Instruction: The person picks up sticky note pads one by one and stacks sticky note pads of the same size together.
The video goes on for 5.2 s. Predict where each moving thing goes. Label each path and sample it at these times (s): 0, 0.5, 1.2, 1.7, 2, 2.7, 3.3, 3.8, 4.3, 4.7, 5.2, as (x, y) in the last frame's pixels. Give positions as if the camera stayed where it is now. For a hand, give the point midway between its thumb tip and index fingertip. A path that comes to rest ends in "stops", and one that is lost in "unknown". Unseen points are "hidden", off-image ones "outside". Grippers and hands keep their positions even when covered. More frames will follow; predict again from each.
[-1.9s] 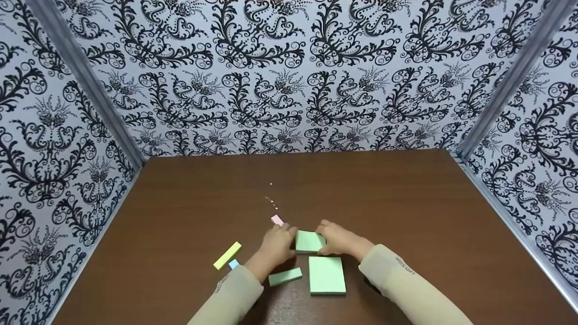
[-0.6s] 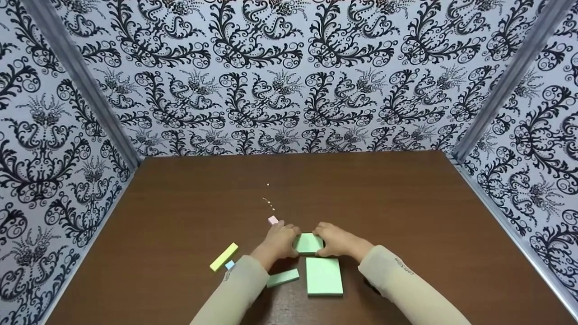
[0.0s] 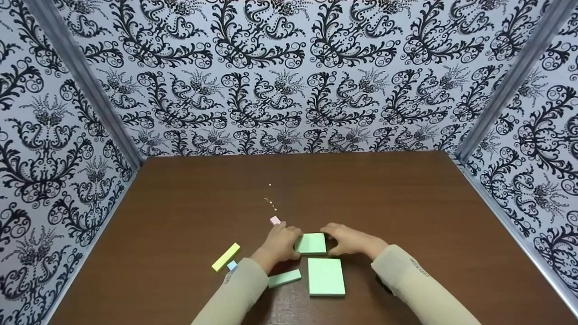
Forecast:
narrow blue sticky note pad: (233, 265) (233, 265) (233, 265) (233, 265) (233, 265) (233, 265) (233, 265) (233, 265) (233, 265) (242, 280) (248, 289)
left hand: (301, 249) (302, 244) (278, 275) (274, 280) (277, 275) (275, 274) (273, 274) (274, 275) (247, 259) (238, 276) (243, 287)
right hand: (326, 244) (346, 244) stops

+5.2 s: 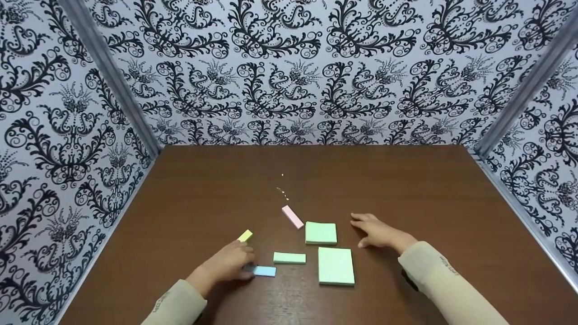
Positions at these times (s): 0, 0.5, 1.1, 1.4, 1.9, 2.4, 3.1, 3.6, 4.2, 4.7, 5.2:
narrow blue sticky note pad: (260, 271) (267, 276) (280, 278) (280, 277) (282, 260) (287, 258) stops
left hand: (255, 272) (257, 279) (272, 282) (273, 281) (262, 257) (272, 264) stops
right hand: (357, 235) (353, 231) (302, 277) (295, 280) (300, 265) (304, 262) (307, 256) (310, 263) stops

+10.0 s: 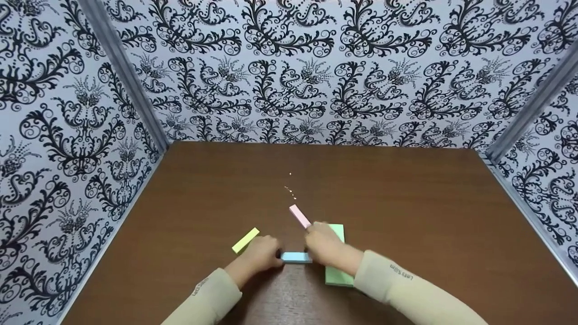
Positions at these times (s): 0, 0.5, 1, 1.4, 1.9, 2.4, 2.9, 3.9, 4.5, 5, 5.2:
narrow pink sticky note pad: (300, 217) (299, 216) (294, 223) (290, 226) (303, 253) (296, 255) stops
right hand: (315, 244) (310, 228) (308, 232) (308, 238) (326, 256) (316, 259) stops

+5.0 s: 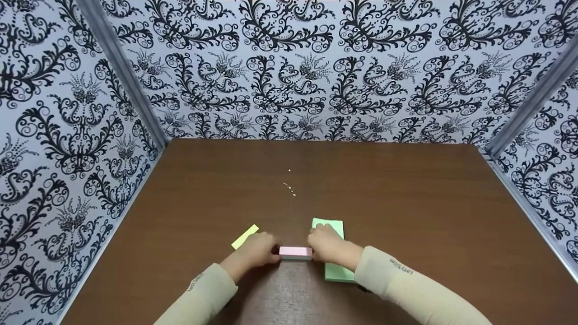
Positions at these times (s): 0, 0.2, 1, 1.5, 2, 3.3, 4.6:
narrow yellow sticky note pad: (245, 237) (245, 237) (245, 237) (245, 237) (246, 236) (292, 236) (291, 234)
left hand: (280, 257) (280, 257) (278, 258) (276, 257) (243, 244) (281, 241) (275, 241)
right hand: (317, 255) (317, 258) (317, 259) (318, 261) (323, 235) (311, 241) (313, 240)

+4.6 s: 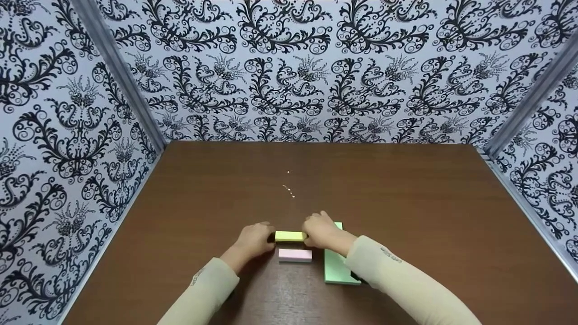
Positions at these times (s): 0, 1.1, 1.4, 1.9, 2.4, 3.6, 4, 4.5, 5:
narrow yellow sticky note pad: (290, 237) (296, 250) stops
left hand: (274, 243) (277, 254) (281, 256) (282, 256) (281, 257) (280, 258) (281, 259) (280, 260) (274, 257)
right hand: (313, 242) (314, 258) (314, 259) (319, 255) (319, 258) (320, 256) (328, 239) (353, 231) (382, 218)

